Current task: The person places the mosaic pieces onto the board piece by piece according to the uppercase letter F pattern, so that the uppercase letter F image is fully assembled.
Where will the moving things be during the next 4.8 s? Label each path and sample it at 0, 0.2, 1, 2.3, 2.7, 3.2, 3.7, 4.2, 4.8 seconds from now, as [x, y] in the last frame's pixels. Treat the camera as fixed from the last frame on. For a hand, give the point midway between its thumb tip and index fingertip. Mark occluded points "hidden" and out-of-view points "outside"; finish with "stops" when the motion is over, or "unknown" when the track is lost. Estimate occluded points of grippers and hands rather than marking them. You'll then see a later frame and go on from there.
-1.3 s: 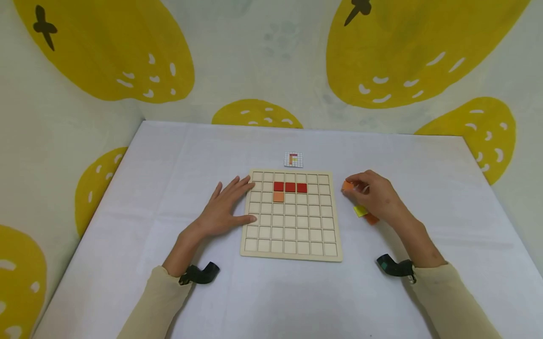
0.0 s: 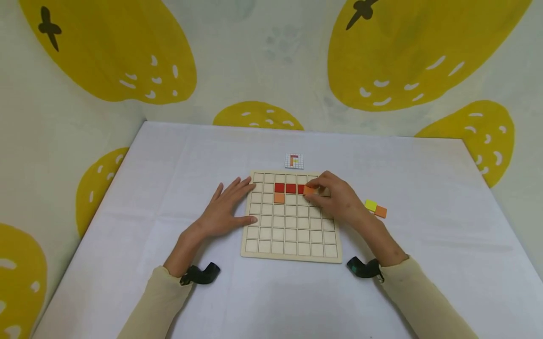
orange square tile: [309, 191] [303, 193] [285, 208] [279, 209] stops
right hand: [312, 194] [306, 196] [286, 209] [281, 212] [284, 209] [306, 202] [328, 198] [345, 197] [362, 202]

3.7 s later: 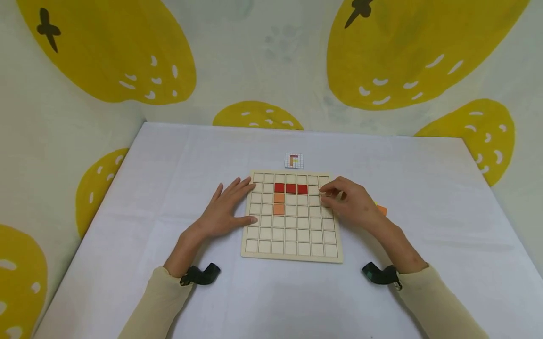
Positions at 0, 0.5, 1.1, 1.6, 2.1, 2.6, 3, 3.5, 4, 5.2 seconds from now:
orange square tile: [383, 210] [383, 210] [383, 210] [383, 210] [383, 210] [382, 211] [381, 210] [375, 200] [364, 188] [315, 197]
right hand: [328, 198] [345, 196] [362, 201] [373, 204] [378, 207] [382, 209] [385, 211] [381, 201] [368, 189] [320, 200]

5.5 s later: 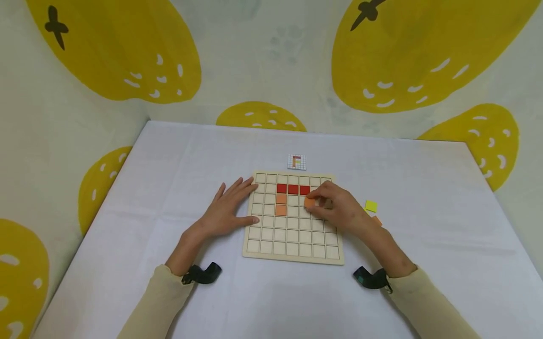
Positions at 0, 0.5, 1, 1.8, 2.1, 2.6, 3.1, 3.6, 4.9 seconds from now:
orange square tile: [310, 202] [296, 209] [287, 215] [280, 221] stops
right hand: [313, 206] [298, 212] [289, 219] [283, 223] [283, 224] [284, 224] [296, 216] [322, 207] [372, 208]

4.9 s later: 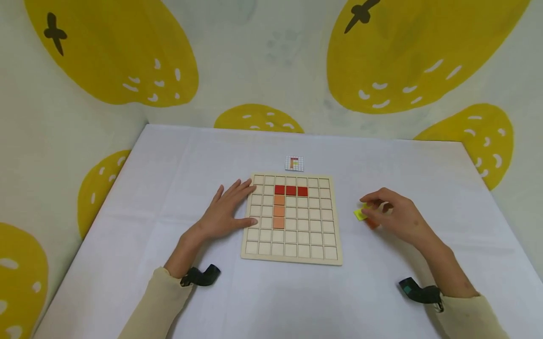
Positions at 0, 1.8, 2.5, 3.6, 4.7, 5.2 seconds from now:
orange square tile: [372, 222] [370, 219] [355, 206] [313, 205] [286, 220] [280, 230]
right hand: [369, 208] [379, 222] [364, 210] [318, 209] [291, 224] [283, 233]

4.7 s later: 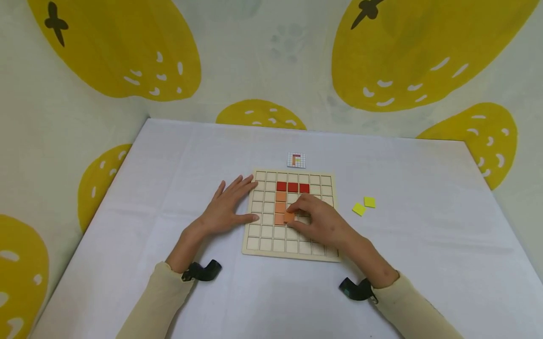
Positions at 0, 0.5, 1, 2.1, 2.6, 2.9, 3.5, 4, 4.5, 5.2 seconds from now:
orange square tile: [288, 218] [282, 227] [280, 230] stops
yellow square tile: [370, 202] [370, 202] [370, 202] [370, 202] [370, 202] [370, 202] [370, 202] [369, 201] [370, 202] [358, 192]
right hand: [293, 221] [285, 230] [282, 234] [302, 222] [340, 205] [356, 200] [372, 201] [372, 203] [376, 205] [364, 195]

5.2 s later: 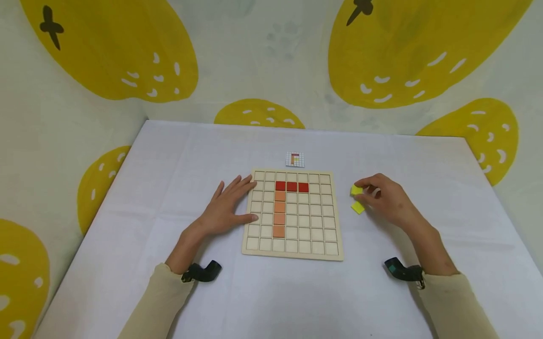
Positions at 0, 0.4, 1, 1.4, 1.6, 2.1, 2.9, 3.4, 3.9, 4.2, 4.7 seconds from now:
yellow square tile: [356, 190] [347, 190] [320, 192] [310, 195] [304, 196] [296, 198] [290, 205] stops
right hand: [363, 194] [352, 192] [326, 195] [314, 197] [309, 199] [301, 200] [295, 209] stops

